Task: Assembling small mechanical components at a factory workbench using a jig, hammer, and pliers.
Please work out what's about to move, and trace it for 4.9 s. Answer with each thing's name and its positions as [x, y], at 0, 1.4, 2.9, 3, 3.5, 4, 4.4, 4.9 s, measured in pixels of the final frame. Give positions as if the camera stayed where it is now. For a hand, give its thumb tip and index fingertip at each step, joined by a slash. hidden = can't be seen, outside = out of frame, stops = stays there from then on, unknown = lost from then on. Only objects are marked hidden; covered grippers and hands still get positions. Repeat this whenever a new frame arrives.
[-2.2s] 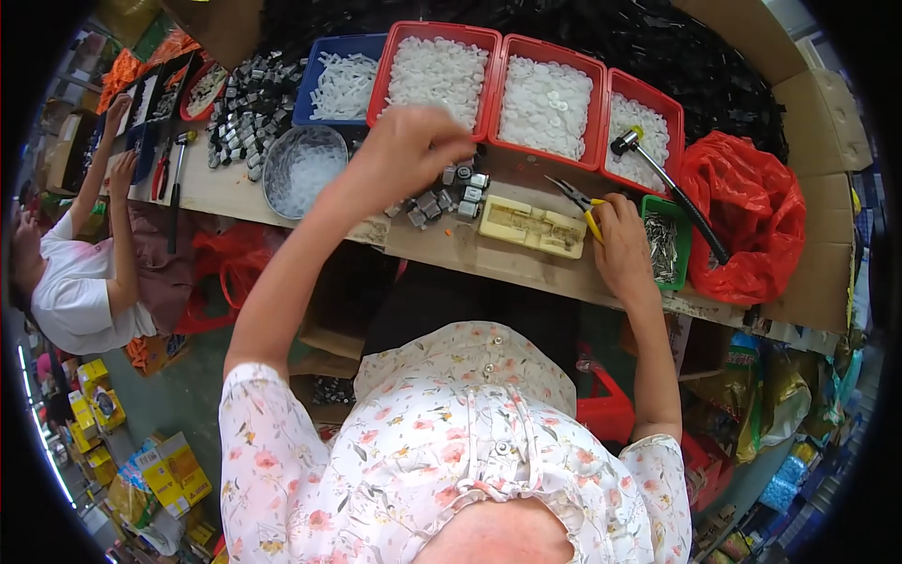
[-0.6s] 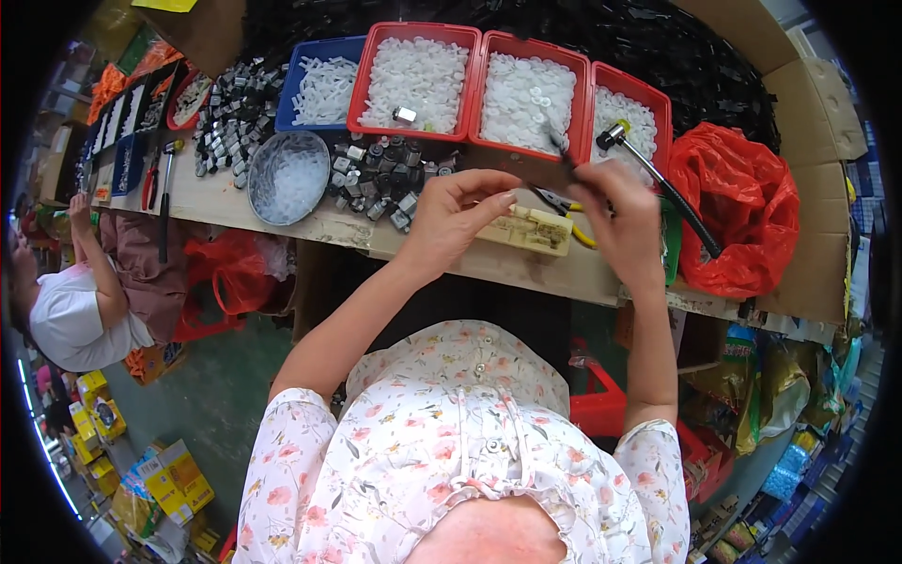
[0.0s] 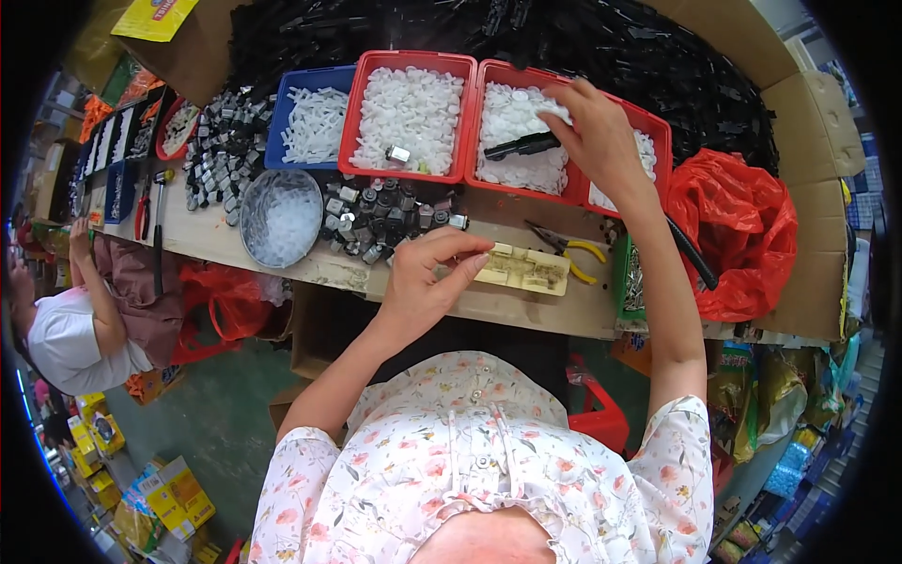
left hand: [482, 260]/[487, 245] [435, 273]/[442, 257] [481, 270]/[473, 259] [474, 268]/[466, 253] [475, 274]/[478, 254] [471, 270]/[476, 250] [401, 116]/[401, 106] [417, 114]/[399, 119]
right hand: [542, 113]/[552, 94] [555, 283]/[538, 268] [500, 275]/[504, 254] [498, 269]/[503, 249] [495, 265]/[493, 245] [602, 266]/[609, 251] [645, 265]/[649, 260] [643, 261]/[647, 258]

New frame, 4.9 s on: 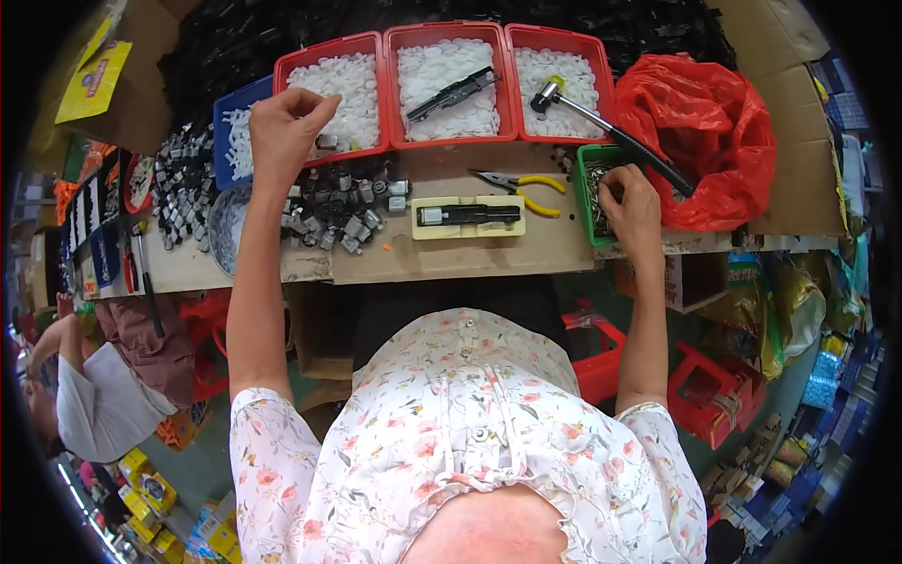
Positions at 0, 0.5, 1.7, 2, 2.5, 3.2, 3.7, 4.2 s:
small white plastic gear: hidden [459, 191] [471, 220] [461, 217] [448, 212] stops
left hand: [337, 99]/[324, 110] [442, 192]/[446, 179] [476, 235]/[474, 204] [465, 238]/[459, 205] [451, 245]/[453, 221] [455, 241]/[455, 221] [468, 138]/[475, 127] [482, 117]/[485, 113]
right hand: [610, 184]/[613, 181] [530, 202]/[528, 189] [488, 221]/[486, 210] [480, 220]/[478, 210] [468, 214]/[469, 204] [507, 205]/[505, 194] [608, 187]/[610, 177] [609, 183]/[613, 178]

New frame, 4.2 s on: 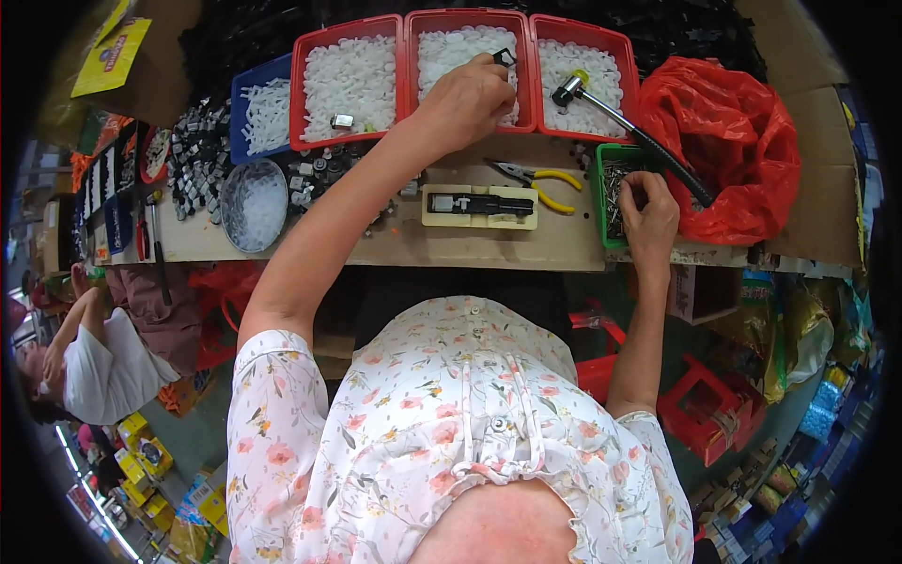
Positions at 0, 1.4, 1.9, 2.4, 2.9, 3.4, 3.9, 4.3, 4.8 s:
small white plastic gear: hidden [505, 169] [493, 197] [468, 201] [468, 202] [471, 202] hidden hidden hidden
left hand: [501, 105]/[505, 101] [493, 185]/[495, 169] [490, 213]/[490, 180] [461, 233]/[460, 212] [458, 238]/[454, 219] [466, 238]/[471, 216] [462, 234]/[469, 210] [458, 233]/[474, 211] [490, 202]/[495, 181]
right hand: [627, 184]/[631, 179] [520, 180]/[522, 167] [505, 201]/[501, 190] [490, 212]/[487, 200] [488, 212]/[486, 203] [490, 209]/[487, 198] [491, 212]/[488, 201] [491, 210]/[487, 200] [628, 189]/[631, 177]

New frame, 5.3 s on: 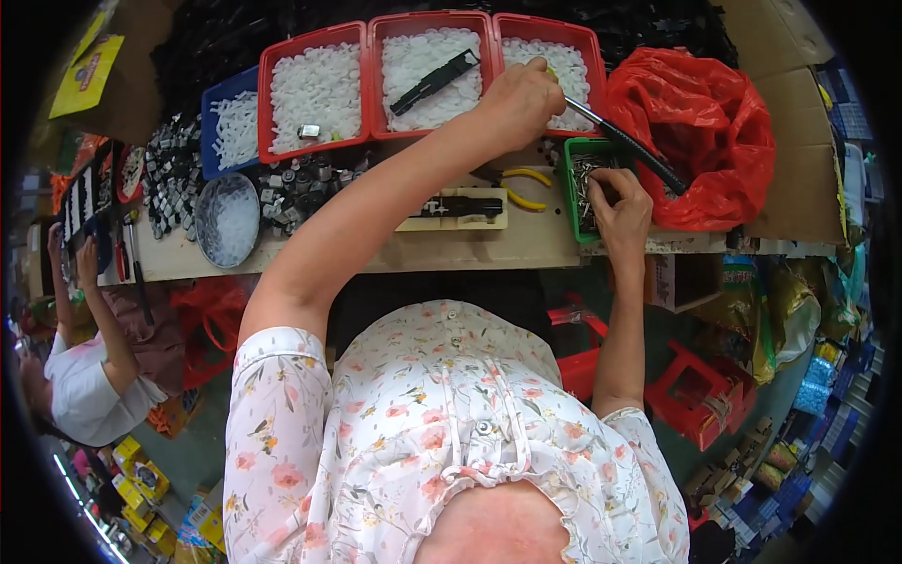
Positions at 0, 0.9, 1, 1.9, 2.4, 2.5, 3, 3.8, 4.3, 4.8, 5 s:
small white plastic gear: hidden hidden hidden hidden [513, 160] [508, 164] [494, 188] [458, 196] [445, 205] [453, 204] [443, 206]
left hand: [541, 112]/[548, 108] [549, 109]/[546, 106] [546, 112]/[547, 107] [561, 115]/[561, 111] [502, 152]/[509, 149] [498, 157]/[504, 155] [492, 174]/[493, 178] [460, 221]/[458, 187] [441, 237]/[446, 214] stops
right hand: [595, 181]/[597, 173] [598, 171]/[598, 163] [595, 168]/[597, 161] [591, 171]/[593, 161] [527, 172]/[529, 160] [521, 177]/[523, 165] [503, 197]/[505, 182] [477, 206]/[477, 199] [466, 207]/[466, 197] [480, 211]/[466, 193] [478, 223]/[458, 200]

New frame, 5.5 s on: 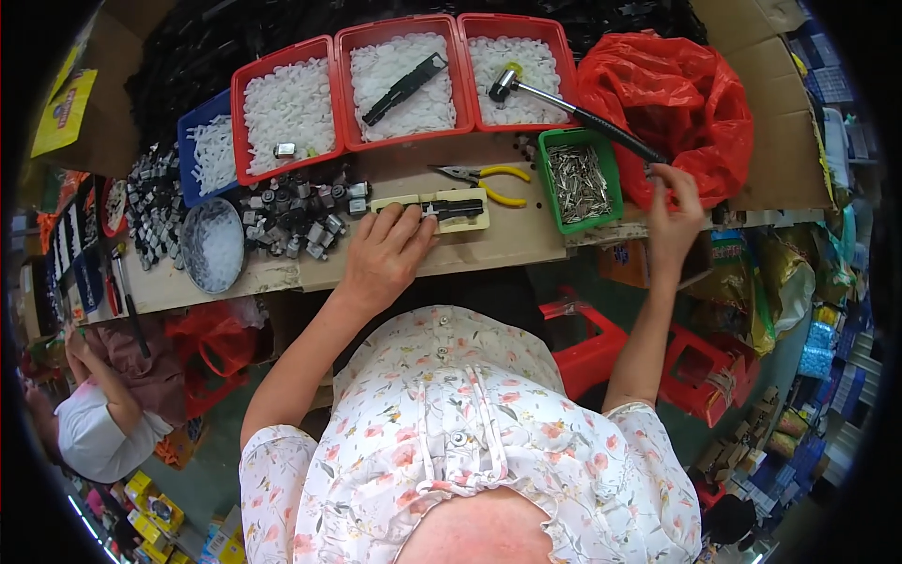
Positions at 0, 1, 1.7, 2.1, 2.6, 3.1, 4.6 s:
small grey mechanical part: [651, 171] [680, 144] [683, 146] [695, 140] [685, 140] [592, 136] [435, 238]
white plastic lever: hidden [219, 143] [222, 182] [226, 206] [230, 218] [223, 236] [408, 227]
left hand: [427, 242]/[431, 220] [225, 141]/[221, 134] [212, 140]/[210, 137] [222, 207]/[218, 202] [229, 223]/[227, 219] [224, 239]/[219, 236] [383, 234]/[377, 218]
right hand: [654, 181]/[652, 161] [679, 150]/[677, 133] [681, 151]/[679, 133] [689, 146]/[690, 126] [679, 147]/[680, 123] [588, 143]/[583, 111] [438, 225]/[425, 222]

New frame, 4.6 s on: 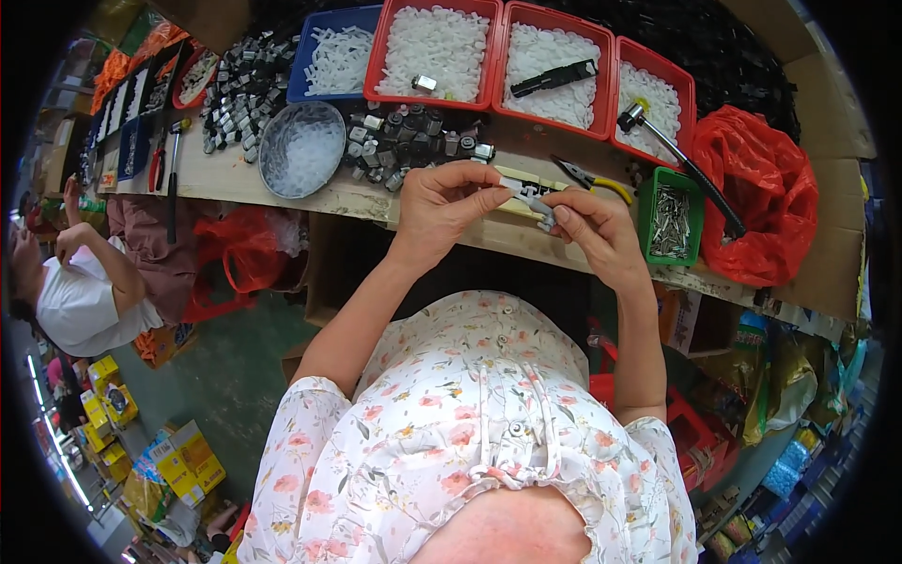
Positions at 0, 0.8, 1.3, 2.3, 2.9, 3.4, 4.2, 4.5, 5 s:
small grey mechanical part: [547, 220] [569, 219] [579, 222] [589, 220] [586, 219] [564, 212] [549, 209] [550, 208] [562, 211]
white plastic lever: [527, 200] [545, 205] [553, 206] [576, 210] [574, 209] [549, 202] [533, 198] [534, 198] [543, 199]
white plastic lever: hidden hidden hidden [355, 141] [324, 145] [331, 142] [498, 180] [511, 183] [512, 183]
left hand: [501, 198]/[502, 181] [520, 201]/[521, 186] [523, 203]/[524, 187] [358, 156]/[349, 146] [330, 149]/[324, 142] [337, 156]/[327, 147] [492, 194]/[487, 176] [505, 196]/[501, 181] [510, 198]/[505, 181]
right hand: [556, 209]/[540, 203] [558, 234]/[564, 204] [564, 235]/[571, 207] [580, 232]/[585, 209] [576, 229]/[585, 207] [549, 223]/[555, 198] [530, 227]/[539, 192] [536, 225]/[544, 193] [544, 229]/[552, 196]

